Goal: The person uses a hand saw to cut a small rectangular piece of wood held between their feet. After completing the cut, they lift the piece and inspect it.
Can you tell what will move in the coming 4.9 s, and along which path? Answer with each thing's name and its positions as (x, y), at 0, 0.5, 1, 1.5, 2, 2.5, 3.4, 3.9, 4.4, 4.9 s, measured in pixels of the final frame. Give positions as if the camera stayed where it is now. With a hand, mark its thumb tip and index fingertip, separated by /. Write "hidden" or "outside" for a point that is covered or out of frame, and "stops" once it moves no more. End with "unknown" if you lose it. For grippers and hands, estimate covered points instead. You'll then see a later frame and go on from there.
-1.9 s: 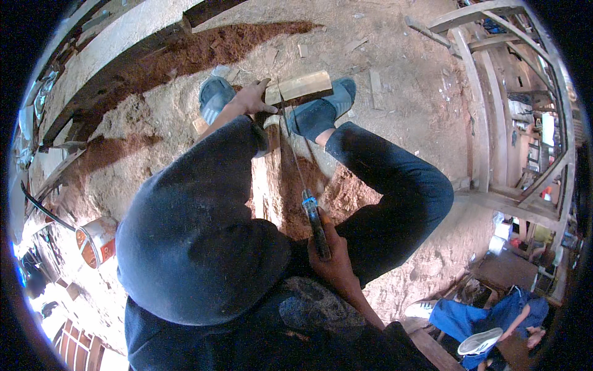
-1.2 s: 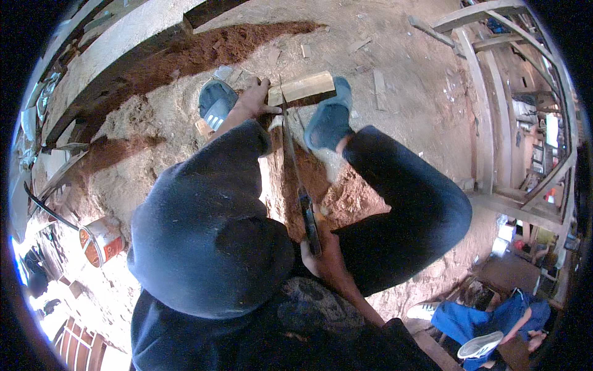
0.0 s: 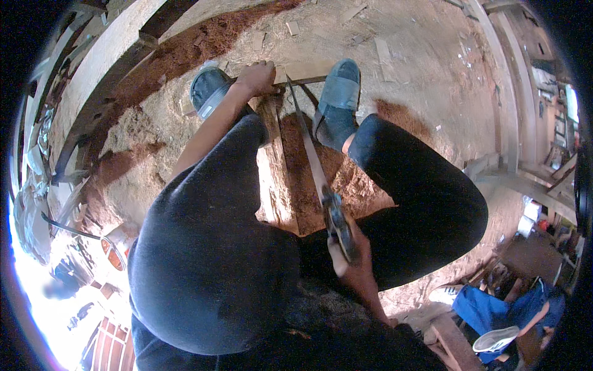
hand saw with black and blue handle: (321, 182) (306, 165) (311, 187) (309, 176) (316, 178) (315, 192) (306, 161) (320, 170) (315, 161) (324, 193)
small rectangular wooden plank: (279, 74) (272, 74) (273, 72) (270, 73) (271, 72) (270, 72) (272, 72) (273, 88) (276, 77) (280, 78)
right hand: (330, 241)/(339, 212) (313, 223)/(318, 196) (317, 247)/(327, 211) (320, 238)/(327, 206) (322, 236)/(334, 202) (319, 252)/(328, 218) (317, 228)/(324, 197) (335, 237)/(337, 202) (329, 220)/(334, 187) (335, 249)/(343, 221)

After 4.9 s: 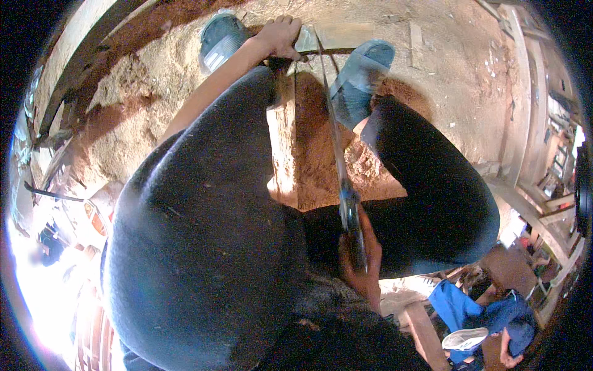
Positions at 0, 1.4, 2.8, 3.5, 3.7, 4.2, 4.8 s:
hand saw with black and blue handle: (342, 174) (332, 160) (330, 139) (325, 119) (336, 170) (323, 109) (327, 155)
small rectangular wooden plank: (303, 40) (295, 37) (297, 37) (298, 38) (295, 38) (291, 35) (291, 35)
left hand: (293, 58)/(292, 27) (282, 50)/(287, 26) (287, 48)/(289, 25) (289, 51)/(290, 26) (281, 50)/(286, 25) stops
right hand: (345, 235)/(358, 207) (336, 223)/(348, 188) (340, 213)/(355, 186) (336, 187)/(346, 152) (344, 226)/(353, 188) (329, 184)/(337, 155) (335, 226)/(349, 190)

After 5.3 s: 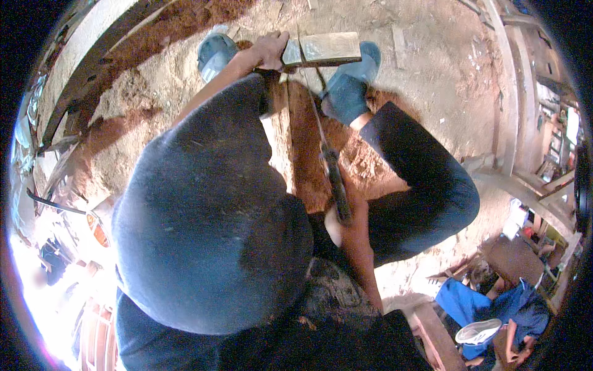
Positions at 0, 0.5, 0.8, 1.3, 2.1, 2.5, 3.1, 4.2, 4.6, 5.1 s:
hand saw with black and blue handle: (322, 136) (315, 133) (324, 129) (322, 129) (335, 143) (341, 152) (338, 154) (347, 162) (349, 175) (333, 148)
left hand: (281, 66)/(284, 40) (277, 62)/(277, 36) (210, 44)/(201, 42) (216, 60)/(209, 61) (224, 70)/(222, 67) (232, 66)/(230, 65) (232, 58)/(229, 53) (230, 47)/(215, 51) (226, 45)/(214, 45) (229, 45)/(215, 44)
right hand: (327, 209)/(339, 171) (324, 187)/(329, 162) (329, 184)/(334, 159) (330, 185)/(337, 159) (348, 206)/(357, 177) (351, 214)/(361, 181) (343, 207)/(348, 185) (357, 213)/(361, 191) (362, 236)/(366, 206) (333, 215)/(346, 182)

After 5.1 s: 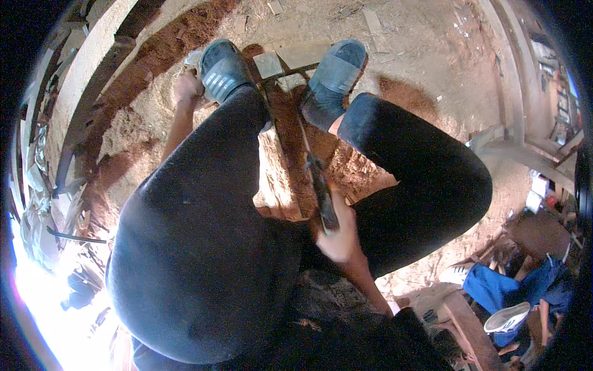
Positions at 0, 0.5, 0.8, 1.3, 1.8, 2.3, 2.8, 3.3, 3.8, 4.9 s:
hand saw with black and blue handle: (308, 150) (319, 186) (324, 188) (306, 136) (320, 188) (310, 146) (317, 173) (320, 171) (301, 165) (317, 150)
left hand: (204, 71)/(193, 72) (200, 75)/(190, 82) (200, 74)/(190, 83) (205, 70)/(191, 82) (201, 71)/(190, 84) (198, 68)/(191, 75) (262, 79)/(252, 47) (259, 78)/(254, 66) (261, 75)/(254, 56) (260, 80)/(260, 55)
right hand: (320, 218)/(326, 183) (330, 238)/(335, 208) (338, 246)/(343, 217) (326, 202)/(330, 169) (329, 234)/(336, 202) (322, 215)/(331, 183) (330, 228)/(336, 197) (332, 229)/(339, 197) (314, 233)/(319, 195) (335, 197)/(337, 169)

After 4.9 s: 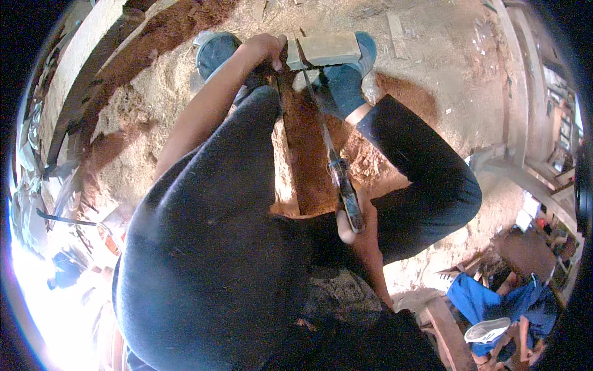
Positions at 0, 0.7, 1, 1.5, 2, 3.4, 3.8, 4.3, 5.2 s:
hand saw with black and blue handle: (331, 151) (326, 155) (329, 146) (330, 176) (330, 136) (322, 149) (329, 144) (336, 154) (371, 203)
left hand: (274, 68)/(278, 41) (272, 60)/(269, 37) (280, 62)/(277, 40) (273, 61)/(268, 36) (276, 62)/(272, 38) (286, 69)/(277, 37) (281, 50)/(275, 32) (288, 51)/(282, 40) (296, 68)/(281, 41)
right hand: (343, 201)/(349, 173) (334, 210)/(340, 180) (338, 211)/(348, 179) (333, 241)/(349, 203) (336, 205)/(350, 171) (320, 219)/(338, 176) (336, 208)/(347, 175) (341, 225)/(350, 190) (389, 270)/(398, 238)

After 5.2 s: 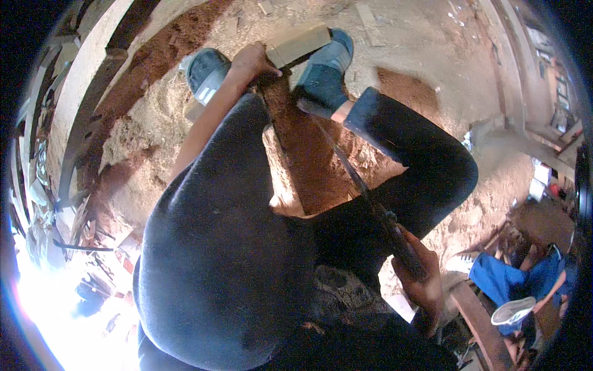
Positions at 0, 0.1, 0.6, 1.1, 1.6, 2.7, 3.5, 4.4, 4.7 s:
hand saw with black and blue handle: (366, 193) (385, 189) (406, 95) (400, 99) (393, 96) (397, 96) (398, 95) (403, 74) (403, 75)
small rectangular wooden plank: (271, 59) (276, 59) (277, 58) (254, 62) stops
left hand: (281, 76)/(263, 53) (283, 76)/(265, 54) (284, 73)/(269, 44) (263, 84)/(258, 75) (254, 82)/(250, 78) stops
right hand: (393, 258)/(399, 224) (403, 257)/(412, 226) (408, 137)/(410, 124) (401, 127)/(406, 129) (396, 126)/(398, 126) (395, 128)/(396, 119) (399, 127)/(399, 118) (366, 96)/(387, 77) (368, 96)/(387, 77)

